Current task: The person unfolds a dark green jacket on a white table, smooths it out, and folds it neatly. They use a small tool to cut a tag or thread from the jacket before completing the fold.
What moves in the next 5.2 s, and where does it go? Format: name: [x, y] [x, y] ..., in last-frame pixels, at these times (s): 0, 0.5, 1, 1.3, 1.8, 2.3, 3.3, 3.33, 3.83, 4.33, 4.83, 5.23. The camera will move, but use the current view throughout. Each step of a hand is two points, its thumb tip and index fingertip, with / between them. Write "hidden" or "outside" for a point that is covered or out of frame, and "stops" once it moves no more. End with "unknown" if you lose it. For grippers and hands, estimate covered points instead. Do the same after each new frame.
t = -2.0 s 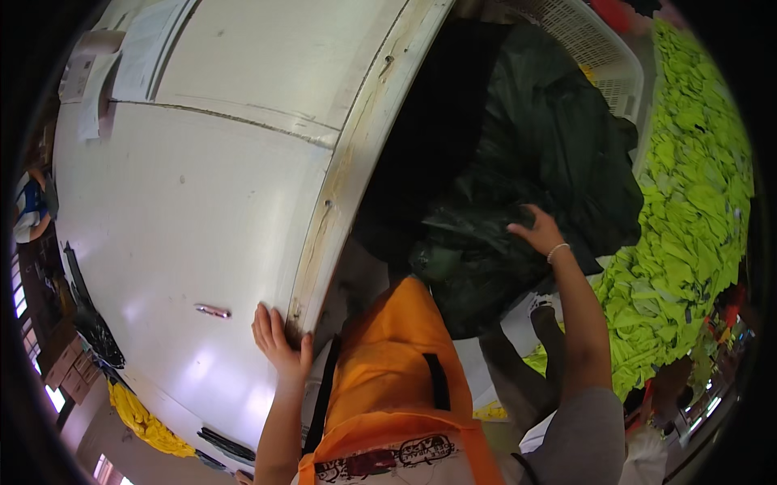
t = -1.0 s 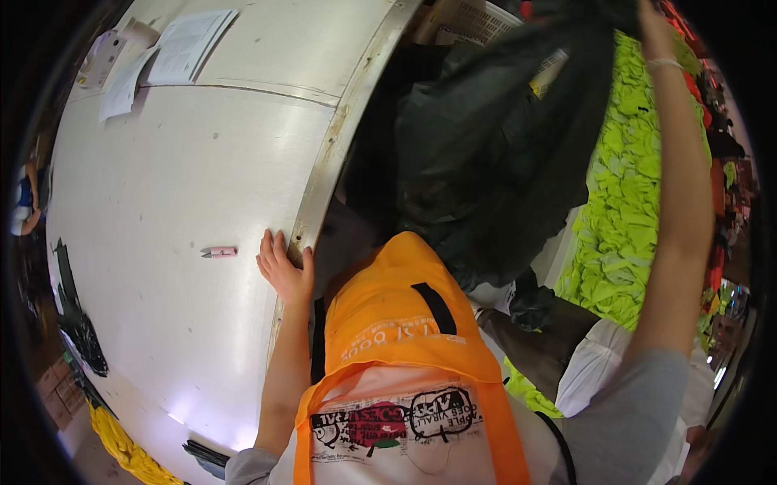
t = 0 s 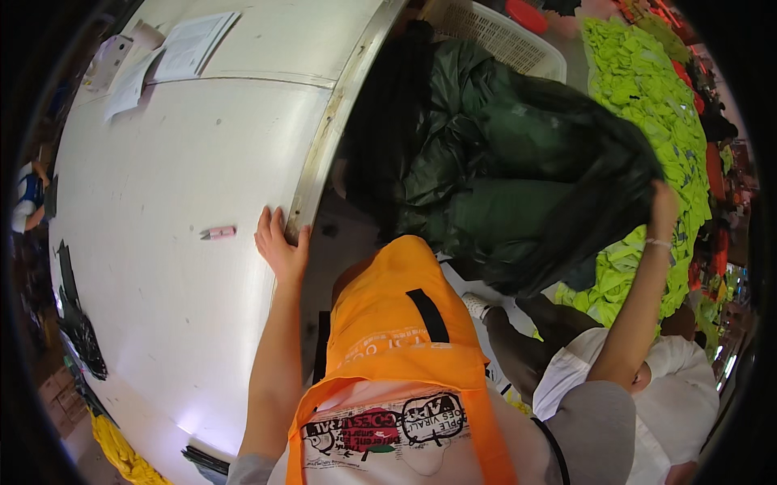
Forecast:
dark green jacket: [540, 182] [504, 233] [342, 406] [255, 466] [326, 463] [315, 446] outside outside outside outside outside [171, 372]
left hand: [305, 228]/[281, 209] [394, 304]/[346, 260] [151, 416]/[143, 371] outside outside [221, 455]/[214, 458] outside outside outside outside unknown

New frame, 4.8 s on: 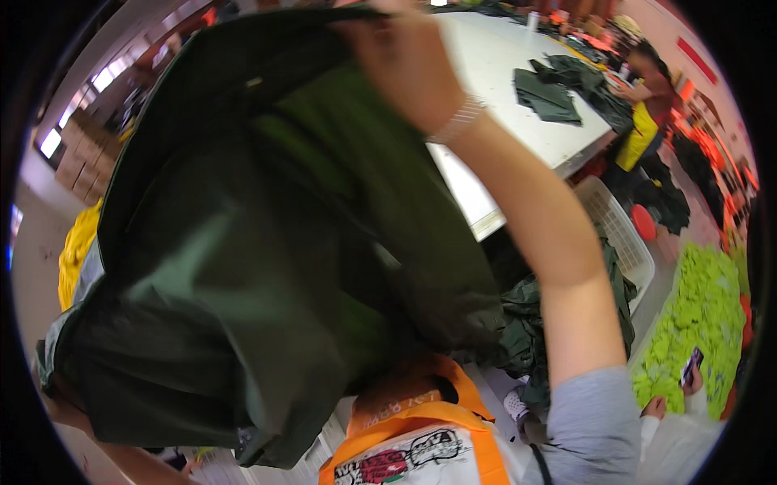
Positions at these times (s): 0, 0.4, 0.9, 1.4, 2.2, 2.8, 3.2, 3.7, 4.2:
dark green jacket: [267, 249] [287, 229] [333, 237] [320, 225] [320, 257] [317, 262] [315, 247] [330, 239] [304, 256]
pink thread snips: [405, 207] [405, 207] [405, 207] [405, 207] [447, 168] [439, 166] stops
left hand: [54, 354]/[46, 349] [133, 237]/[124, 233] [232, 254]/[219, 229] [380, 204]/[364, 216] [246, 282]/[248, 282] [291, 281]/[298, 277] [266, 269]/[275, 259] [269, 254]/[274, 252] [299, 269]/[302, 273]
right hand: [346, 35]/[359, 13] [294, 79]/[306, 70] [393, 168]/[391, 169] [379, 220]/[387, 219] [445, 175]/[451, 173] [333, 237]/[335, 232] [307, 220]/[312, 214] [311, 222]/[312, 219] [275, 250]/[284, 249]

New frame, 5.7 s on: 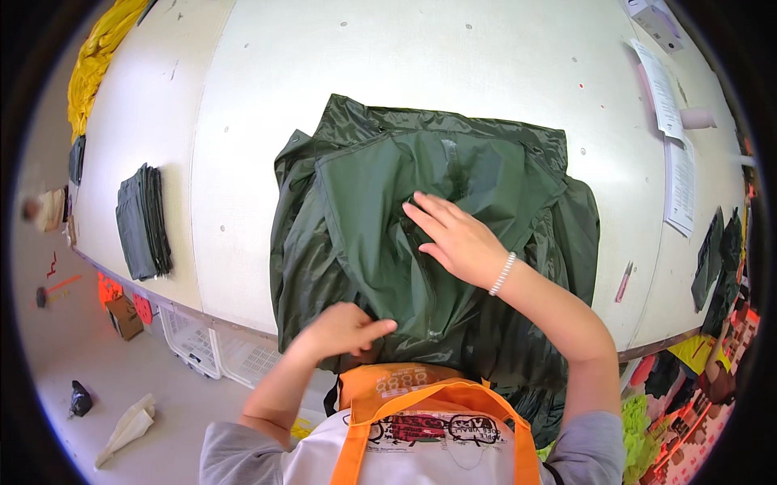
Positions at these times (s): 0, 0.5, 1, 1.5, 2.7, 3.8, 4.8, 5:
dark green jacket: [431, 236] [436, 276] [445, 275] [439, 258] [436, 255] [440, 258] [459, 262] [459, 262]
left hand: [389, 319]/[371, 334] [451, 301]/[462, 298] [350, 239]/[355, 214] [448, 278]/[445, 265] [431, 255]/[430, 239] [341, 226]/[329, 198] [423, 253]/[420, 214] [348, 220]/[320, 196]
right hand: [431, 242]/[419, 204] [444, 287]/[458, 285] [532, 255]/[530, 242] [558, 207]/[556, 212] [573, 185]/[572, 192] [433, 297]/[441, 271] [456, 238]/[470, 209] [528, 222]/[556, 210]

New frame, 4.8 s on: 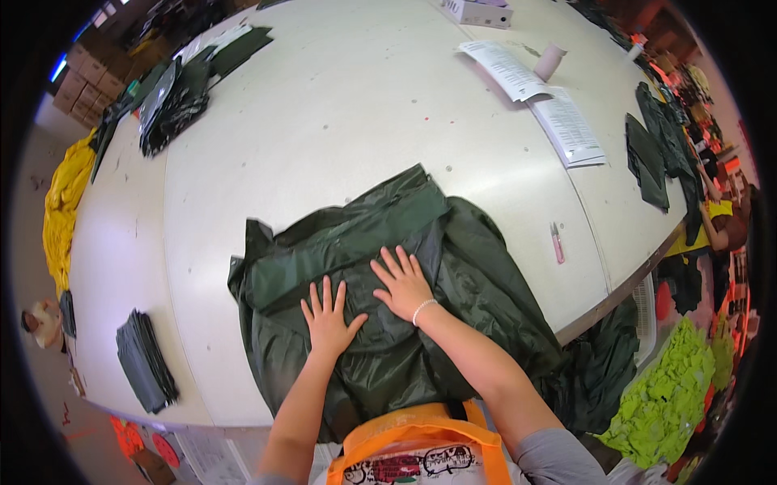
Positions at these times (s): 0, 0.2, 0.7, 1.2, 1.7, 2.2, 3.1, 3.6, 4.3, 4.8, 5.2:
dark green jacket: [388, 309] [379, 306] [364, 306] [363, 301] [367, 298] [372, 298] [368, 313] [365, 317] [367, 310] stops
left hand: [358, 315]/[340, 286] [289, 311]/[262, 298] [265, 313]/[258, 320] [297, 283]/[284, 266] [366, 280]/[369, 260] [365, 275]/[365, 248] [346, 267]/[354, 252] [359, 303]/[359, 293] [351, 279]/[347, 272] [342, 266]/[341, 254] [342, 245]/[339, 237]
right hand: [376, 292]/[376, 264] [422, 249]/[440, 227] [417, 218]/[425, 204] [375, 288]/[367, 267] [375, 225]/[359, 206] [377, 265]/[378, 247] [375, 280]/[392, 282] [377, 300]/[377, 287] [360, 273]/[363, 273] [358, 258]/[355, 248] [358, 249]/[352, 230]

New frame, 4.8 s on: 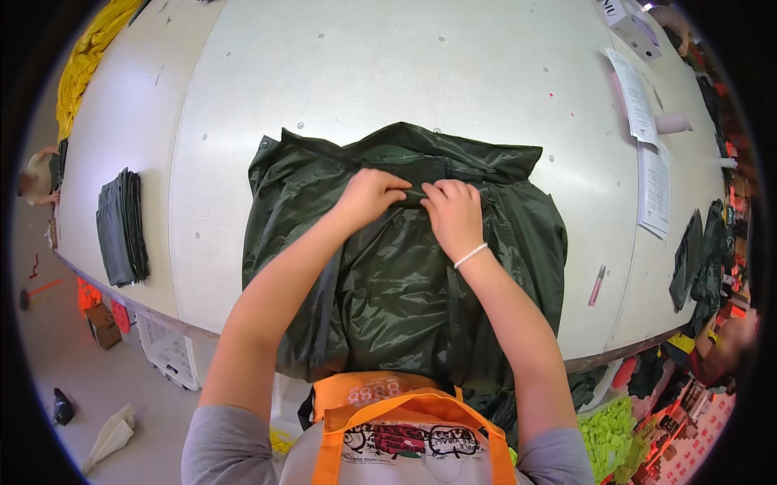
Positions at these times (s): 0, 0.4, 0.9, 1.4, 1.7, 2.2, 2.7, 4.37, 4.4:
dark green jacket: [404, 261] [405, 256] [404, 255] [403, 250] [405, 252] [418, 251] [427, 254] [436, 252] [434, 252]
left hand: [401, 199]/[405, 185] [412, 177]/[410, 165] [408, 130]/[408, 123] [424, 167]/[428, 144] [457, 189]/[448, 145] [481, 202]/[474, 156] [489, 202]/[489, 159] [431, 145]/[423, 147] [423, 145]/[416, 147]
right hand: [425, 201]/[427, 189] [427, 191]/[432, 167] [424, 191]/[426, 172] [434, 142]/[448, 147] [463, 145]/[469, 148] [492, 168]/[486, 152] [501, 175]/[499, 154] [539, 178]/[542, 176] [538, 178]/[542, 177]

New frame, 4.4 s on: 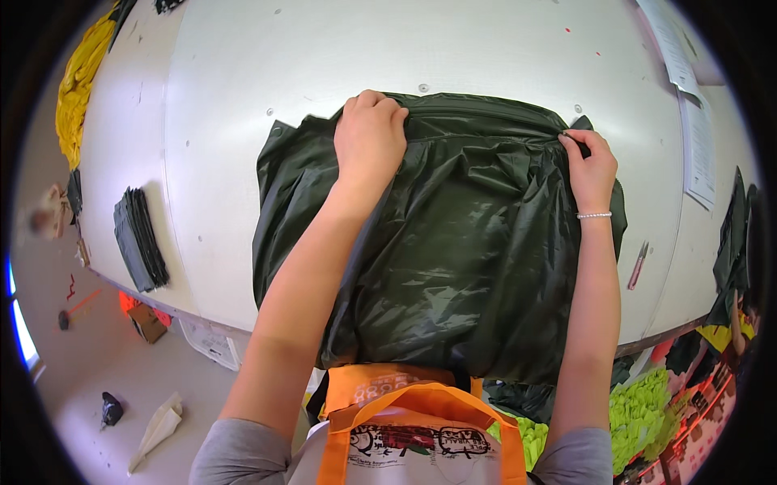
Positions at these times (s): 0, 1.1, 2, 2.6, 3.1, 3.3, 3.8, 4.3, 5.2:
dark green jacket: [437, 236] [422, 241] [424, 239] [422, 238] [415, 222] [411, 221] [397, 222] [389, 207] [366, 223]
pink thread snips: [637, 266] [637, 266] [637, 266] [637, 266] [642, 263] [645, 265] [416, 76] [364, 103] [341, 88]
left hand: [407, 109]/[400, 112] [370, 111]/[364, 103] [412, 115]/[401, 119] [346, 107]/[339, 102] [362, 118]/[357, 107] [367, 123]/[364, 112] [367, 115]/[363, 112] [358, 115]/[355, 110] [363, 161]/[357, 154]
right hand: [564, 134]/[569, 133] [414, 136]/[416, 118] [425, 124]/[427, 113] [449, 119]/[451, 105] [641, 270]/[650, 271] [646, 271]/[650, 273] [473, 87]/[476, 79] [402, 113]/[410, 96] [364, 99]/[387, 77]

